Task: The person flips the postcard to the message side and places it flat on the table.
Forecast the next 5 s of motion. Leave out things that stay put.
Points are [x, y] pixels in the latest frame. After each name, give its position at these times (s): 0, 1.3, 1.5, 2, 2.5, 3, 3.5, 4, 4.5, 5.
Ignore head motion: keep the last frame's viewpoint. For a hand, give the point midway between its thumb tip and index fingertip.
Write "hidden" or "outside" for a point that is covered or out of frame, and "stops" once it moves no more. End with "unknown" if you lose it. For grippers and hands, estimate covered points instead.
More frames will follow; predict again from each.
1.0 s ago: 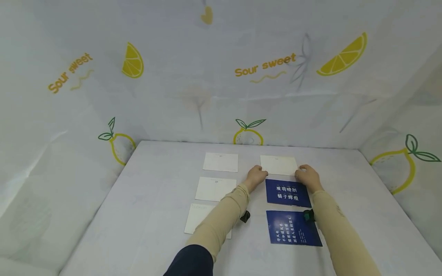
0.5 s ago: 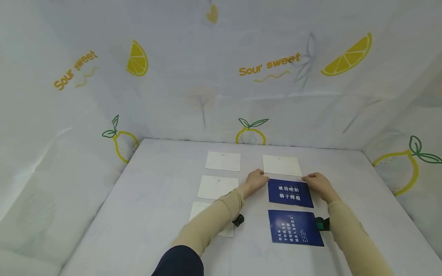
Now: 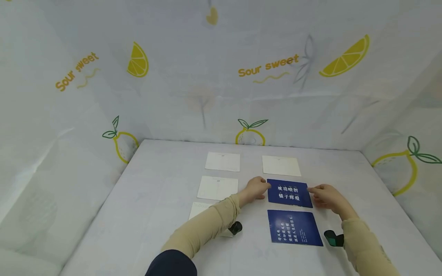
blue postcard with two lines of large white characters and a white back: [289, 193] [287, 191] [287, 190] [287, 183] [289, 179] [290, 182] [288, 186] [287, 190] stops
left hand: [274, 185] [273, 190] [272, 189] [272, 182] [272, 176] [274, 177] [274, 184] [273, 188] stops
right hand: [318, 190] [314, 196] [314, 193] [315, 184] [318, 180] [317, 181] [312, 186] [311, 191] stops

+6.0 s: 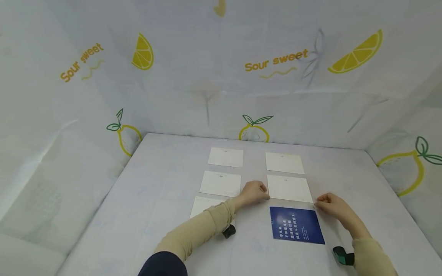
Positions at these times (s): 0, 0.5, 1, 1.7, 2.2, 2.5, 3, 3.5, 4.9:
blue postcard with several columns of small white text and a white back: [296, 225] [296, 225] [296, 225] [297, 220] [298, 211] [298, 205] [300, 195] [300, 204] [295, 217]
left hand: [274, 197] [274, 211] [277, 215] [277, 214] [278, 205] [279, 199] [283, 192] [281, 202] [278, 216]
right hand: [324, 203] [328, 217] [324, 221] [325, 220] [326, 209] [327, 203] [333, 195] [328, 205] [319, 220]

